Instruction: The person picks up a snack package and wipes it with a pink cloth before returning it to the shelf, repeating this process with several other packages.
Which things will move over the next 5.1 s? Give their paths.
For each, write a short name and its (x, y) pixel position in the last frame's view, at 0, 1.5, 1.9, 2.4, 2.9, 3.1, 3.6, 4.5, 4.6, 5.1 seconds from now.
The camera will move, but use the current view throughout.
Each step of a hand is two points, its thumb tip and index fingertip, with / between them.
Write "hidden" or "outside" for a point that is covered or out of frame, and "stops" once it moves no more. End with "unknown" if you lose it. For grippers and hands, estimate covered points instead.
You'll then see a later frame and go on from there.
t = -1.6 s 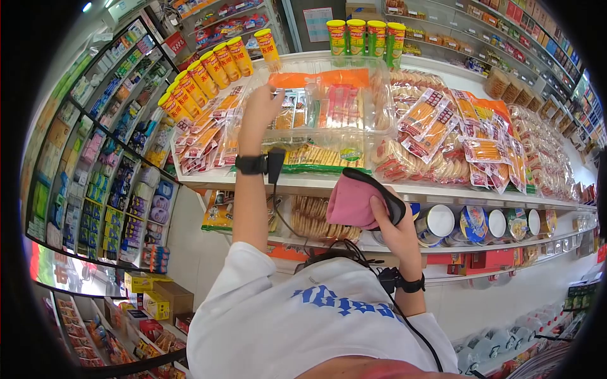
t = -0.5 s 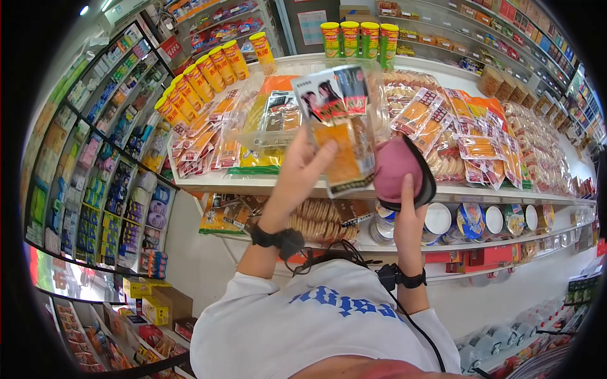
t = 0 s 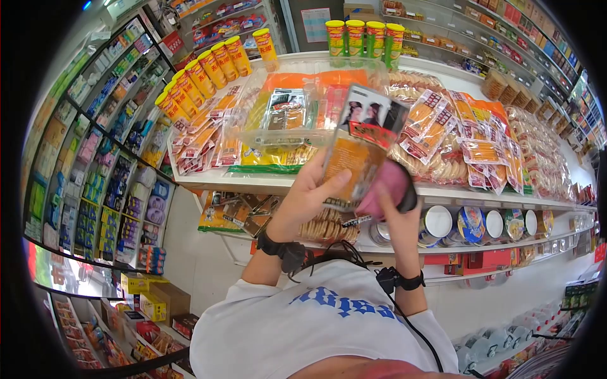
pink cloth with black trim: (391, 188) (377, 162) (392, 182) (361, 166) (365, 190) (380, 184) (343, 185) (340, 174) (333, 181) (390, 178)
black-topped dried tofu snack packet: (361, 147) (366, 194) (373, 223) (348, 154) (348, 158) (370, 147) (334, 142) (346, 147) (335, 139) (343, 149)
left hand: (348, 172)/(348, 141) (371, 176)/(378, 161) (388, 196)/(395, 191) (326, 141)/(360, 133) (304, 136)/(334, 124) (330, 137)/(326, 118) (318, 132)/(346, 129) (305, 138)/(351, 144) (302, 135)/(351, 147) (349, 155)/(346, 136)
right hand: (384, 186)/(396, 178) (368, 200)/(367, 168) (392, 178)/(393, 169) (353, 192)/(365, 154) (354, 192)/(362, 166) (374, 180)/(384, 163) (349, 207)/(347, 176) (338, 204)/(336, 171) (333, 209)/(328, 178) (366, 185)/(380, 167)

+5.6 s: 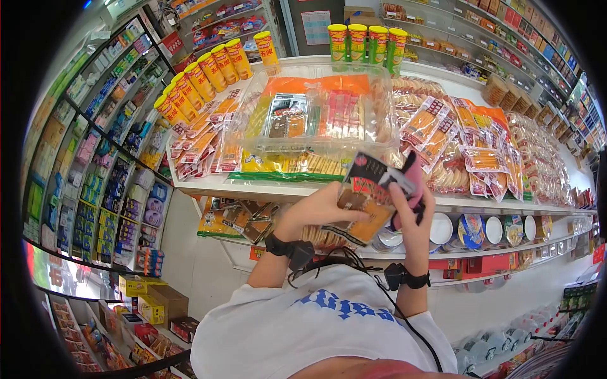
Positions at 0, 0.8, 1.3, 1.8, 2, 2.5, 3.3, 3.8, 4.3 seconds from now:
pink cloth with black trim: (411, 188) (401, 194) (403, 185) (397, 201) (399, 201) (401, 199) (378, 218) (401, 176) (407, 170)
black-topped dried tofu snack packet: (370, 197) (252, 217) hidden hidden hidden hidden hidden hidden hidden
black-topped dried tofu snack packet: (288, 116) (288, 116) (288, 116) (288, 116) (287, 117) (284, 106) (356, 166) (388, 186) (392, 190)
left hand: (368, 219)/(371, 198) (248, 212)/(245, 207) (276, 216)/(280, 223) (292, 122)/(279, 119) (294, 134)/(280, 127) (276, 109)/(261, 106) (339, 172)/(341, 148) (373, 211)/(389, 157) (390, 202)/(394, 184)
right hand: (394, 189)/(399, 176) (398, 190)/(405, 182) (400, 192)/(407, 177) (396, 213)/(407, 190) (395, 213)/(407, 191) (400, 209)/(414, 187) (361, 209)/(365, 197) (394, 188)/(408, 157) (405, 174)/(401, 161)

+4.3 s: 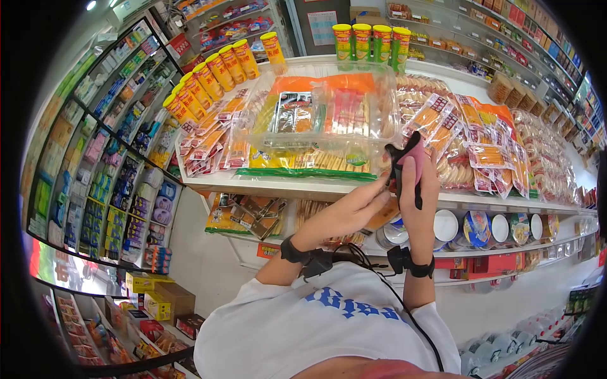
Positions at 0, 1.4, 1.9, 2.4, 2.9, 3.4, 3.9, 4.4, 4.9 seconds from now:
pink cloth with black trim: (409, 163) (373, 193) (366, 193) (368, 194) (398, 175) (369, 179) (406, 194) (396, 195) (424, 181)
black-topped dried tofu snack packet: (391, 180) (349, 135) (355, 157) (340, 154) (378, 164) (372, 166) (368, 168) (381, 160) (386, 183)
left hand: (391, 194)/(396, 177) (354, 158)/(358, 129) (328, 159)/(365, 145) (314, 136)/(358, 126) (381, 175)/(388, 145) (375, 191)/(384, 179) (360, 150)/(361, 136) (378, 175)/(384, 143) (383, 179)/(387, 163)
right hand: (407, 167)/(402, 154) (377, 191)/(379, 150) (361, 186)/(380, 146) (367, 182)/(397, 149) (396, 167)/(413, 137) (368, 186)/(364, 168) (389, 179)/(394, 172) (380, 185)/(388, 161) (404, 173)/(411, 157)

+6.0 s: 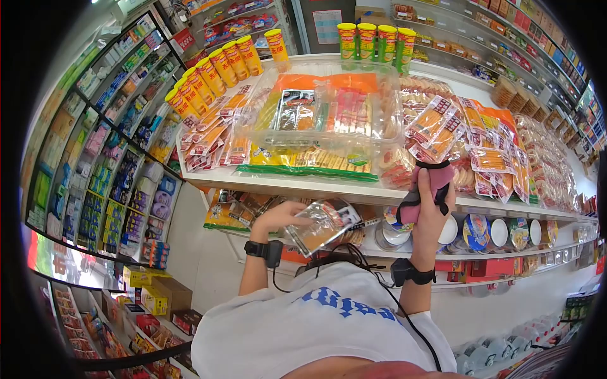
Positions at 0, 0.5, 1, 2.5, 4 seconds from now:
pink cloth with black trim: (429, 189) (424, 187) (427, 176) (404, 185) (402, 171)
black-topped dried tofu snack packet: (322, 226) (262, 206) hidden hidden hidden
black-topped dried tofu snack packet: (296, 111) (296, 111) (296, 111) (369, 148) (376, 184)
left hand: (312, 223)/(315, 217) (257, 196)/(249, 191) (290, 159)/(300, 156) (362, 182)/(362, 157) (370, 168)/(386, 159)
right hand: (425, 173)/(431, 166) (419, 170)/(429, 159) (436, 174)/(438, 165) (388, 185)/(390, 173) (398, 168)/(418, 138)

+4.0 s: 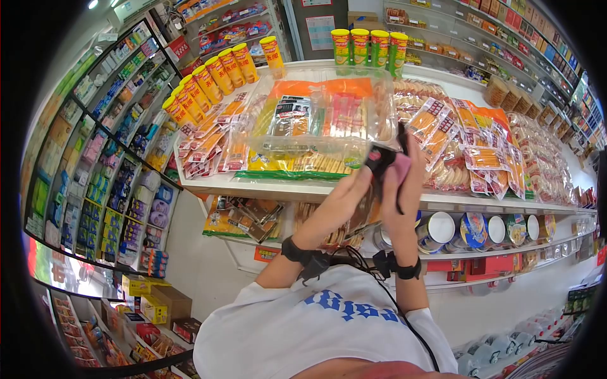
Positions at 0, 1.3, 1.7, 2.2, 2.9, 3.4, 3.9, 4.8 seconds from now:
pink cloth with black trim: (398, 171) (369, 189) (376, 193) (384, 179) (401, 183) (374, 165) (401, 187) (384, 205)
black-topped dried tofu snack packet: (374, 185) (365, 144) (353, 145) (388, 155) (366, 166) (384, 146) (366, 161) (332, 154)
left hand: (367, 168)/(382, 160) (359, 174)/(354, 150) (321, 134)/(345, 125) (375, 194)/(382, 152) (341, 141)/(357, 141) (385, 179)/(369, 135) (364, 159)/(365, 152) (326, 189)/(327, 171)
right hand: (394, 168)/(412, 138) (377, 172)/(397, 143) (385, 186)/(393, 177) (371, 193)/(388, 155) (374, 183)/(383, 160) (375, 184)/(383, 151) (383, 183)/(386, 173) (364, 211)/(373, 194)

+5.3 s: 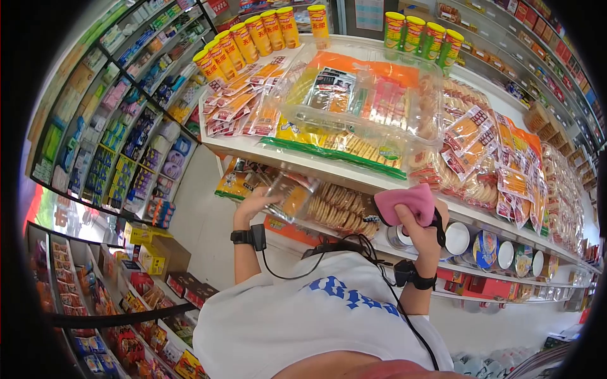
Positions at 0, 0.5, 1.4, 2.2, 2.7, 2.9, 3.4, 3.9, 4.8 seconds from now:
pink cloth with black trim: (408, 206) (420, 203) (423, 213) (442, 196) (455, 190) (423, 190) (425, 195) (401, 178) (409, 194)
black-topped dried tofu snack packet: (290, 194) (276, 181) hidden hidden hidden hidden hidden hidden hidden
black-topped dried tofu snack packet: (331, 92) (331, 92) (335, 88) (424, 137) (398, 143) (453, 156) (430, 141) (409, 128) (421, 141)
left hand: (281, 195)/(282, 193) (292, 192)/(296, 199) (330, 96)/(323, 88) (408, 151)/(409, 111) (388, 155)/(384, 116) (420, 190)/(430, 139) (408, 217)/(422, 204) (365, 124)/(399, 137) (410, 156)/(417, 142)
right hand: (395, 207)/(402, 196) (410, 203)/(416, 192) (416, 218)/(426, 199) (444, 183)/(440, 171) (460, 188)/(453, 186) (420, 198)/(438, 167) (410, 202)/(412, 187) (386, 201)/(390, 166) (396, 198)/(414, 157)

